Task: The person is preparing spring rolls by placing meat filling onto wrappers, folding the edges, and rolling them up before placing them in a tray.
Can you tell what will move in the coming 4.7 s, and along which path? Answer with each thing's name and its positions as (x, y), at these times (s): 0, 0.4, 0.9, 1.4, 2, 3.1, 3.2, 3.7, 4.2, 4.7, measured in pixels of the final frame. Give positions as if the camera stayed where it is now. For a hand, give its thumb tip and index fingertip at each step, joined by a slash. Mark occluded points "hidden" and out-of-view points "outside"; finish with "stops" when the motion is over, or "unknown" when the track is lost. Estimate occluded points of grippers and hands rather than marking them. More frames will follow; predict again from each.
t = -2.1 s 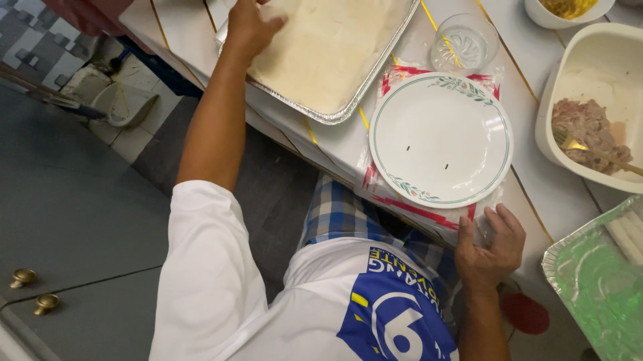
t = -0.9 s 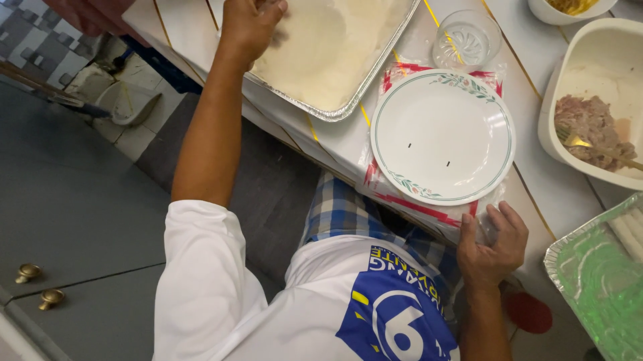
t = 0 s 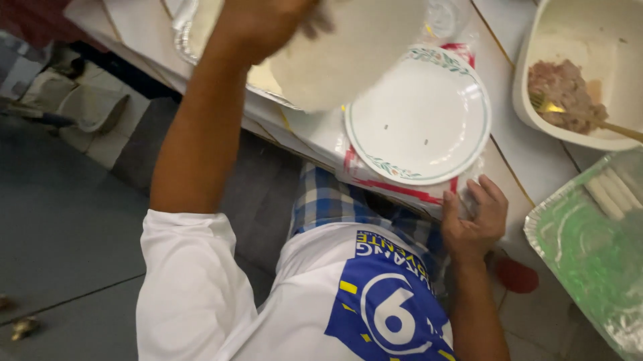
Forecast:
thin round spring roll wrapper: (347, 48) (424, 125) (408, 123) (408, 119) (409, 120) (413, 117) stops
left hand: outside/(324, 32) (446, 67)/(443, 70) (422, 75)/(420, 78) (416, 71)/(417, 72) (423, 75)/(423, 76) (422, 72)/(418, 76) (418, 69)/(414, 76) (420, 71)/(416, 78) (416, 67)/(411, 71) (425, 70)/(422, 70)
right hand: (450, 192)/(470, 184) (454, 190)/(475, 182) (454, 191)/(477, 182) (461, 186)/(481, 174) (464, 142)/(485, 121) (482, 75)/(461, 86) (476, 85)/(463, 89) (466, 115)/(465, 102) (483, 119)/(484, 106) (509, 166)/(522, 150)

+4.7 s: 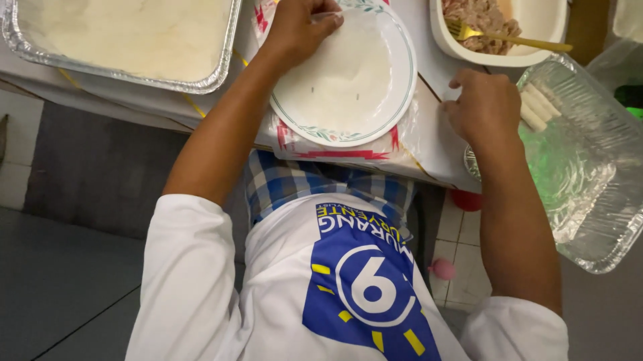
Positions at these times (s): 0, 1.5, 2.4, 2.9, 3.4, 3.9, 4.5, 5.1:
left hand: (341, 18)/(337, 18) (308, 26)/(305, 15) (325, 148)/(320, 114) (324, 149)/(318, 113) (323, 149)/(316, 115) (324, 148)/(316, 111) (322, 148)/(312, 116) (322, 147)/(314, 117)
right hand: (445, 106)/(454, 87) (366, 85)/(360, 67) (375, 68)/(365, 50) (365, 69)/(357, 52) (383, 50)/(372, 29) (379, 62)/(367, 44) (368, 72)/(361, 52) (378, 75)/(372, 47)

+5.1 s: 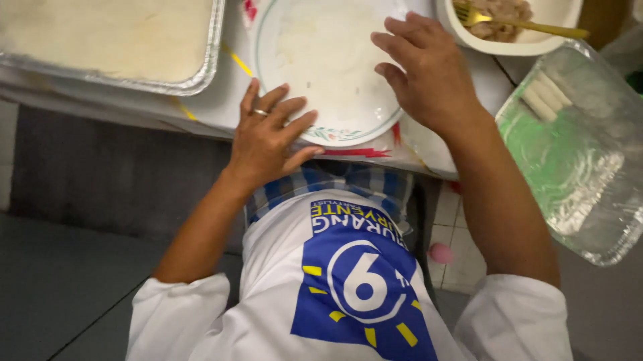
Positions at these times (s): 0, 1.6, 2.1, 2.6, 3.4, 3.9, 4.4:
gold fork: (520, 24) hidden hidden outside (398, 60) (381, 73) (389, 74)
small portion of meat filling: hidden hidden hidden hidden (347, 71) (329, 82) (326, 86)
left hand: (323, 148)/(313, 116) (325, 144)/(323, 113) (326, 140)/(321, 110) (331, 141)/(324, 110) (303, 79)/(315, 60) (320, 86)/(330, 86) (328, 100)/(325, 80)

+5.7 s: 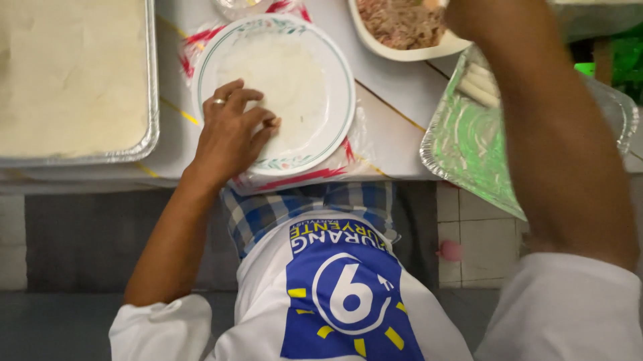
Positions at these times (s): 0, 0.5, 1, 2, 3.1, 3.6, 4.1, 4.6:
gold fork: hidden hidden (397, 3) (367, 86) (331, 117) (351, 101) (332, 117) (339, 113)
small portion of meat filling: (274, 122) (276, 125) (276, 123) (267, 130) (284, 129) (288, 125) (279, 128) (288, 126)
left hand: (272, 130)/(269, 122) (274, 131)/(272, 126) (276, 131)/(273, 123) (260, 112)/(261, 93) (290, 127)/(289, 116) (291, 122)/(285, 118) (287, 134)/(284, 108) (293, 123)/(287, 121)

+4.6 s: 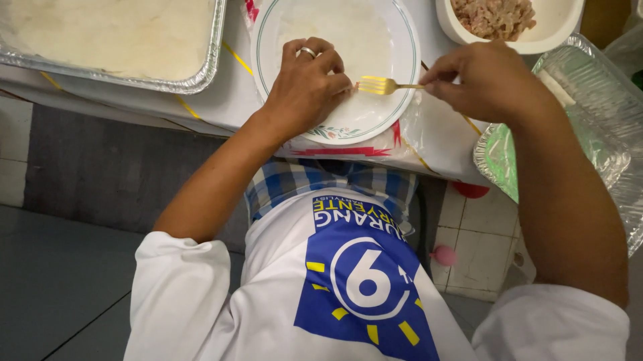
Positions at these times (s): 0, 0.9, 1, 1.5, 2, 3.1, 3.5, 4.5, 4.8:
gold fork: (408, 86) (503, 16) (498, 16) (502, 25) stops
small portion of meat filling: (351, 89) (345, 87) (346, 86) (334, 87) (326, 85) (312, 86) stops
left hand: (352, 88)/(346, 84) (346, 87)/(339, 80) (339, 86)/(335, 83) (323, 98)/(321, 74) (325, 87)/(315, 78) (306, 92)/(306, 73) (304, 95)/(306, 71) (307, 98)/(308, 74) (315, 84)/(309, 82)
right hand: (429, 86)/(424, 85) (515, 30)/(501, 13) (521, 37)/(513, 30) (353, 99)/(350, 71) (333, 87)/(344, 80) (316, 88)/(322, 83) (314, 89)/(320, 83) (320, 89)/(317, 78) (316, 88)/(324, 86)

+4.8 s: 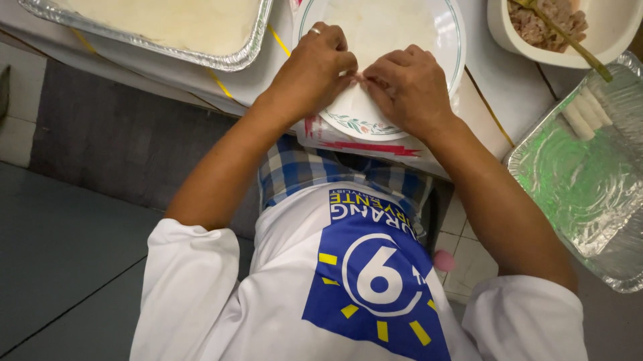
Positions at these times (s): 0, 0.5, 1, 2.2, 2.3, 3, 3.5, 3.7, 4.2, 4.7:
small portion of meat filling: (359, 76) (360, 76) (356, 74) (367, 77) (370, 77) (374, 78) (375, 80) (375, 79) (378, 78) (381, 79)
left hand: (358, 75)/(352, 72) (361, 75)/(352, 69) (348, 88)/(353, 63) (363, 80)/(366, 62) (369, 80)/(365, 72) (369, 73)/(363, 74) (364, 80)/(365, 72) (373, 81)/(368, 72) (380, 77)/(372, 74) (382, 83)/(372, 72)
right hand: (361, 79)/(368, 78) (364, 78)/(371, 77) (354, 76)/(362, 71) (379, 88)/(378, 67) (374, 87)/(374, 75) (376, 82)/(380, 77) (382, 94)/(384, 64) (383, 88)/(382, 78) (382, 82)/(382, 79) (383, 89)/(383, 76)

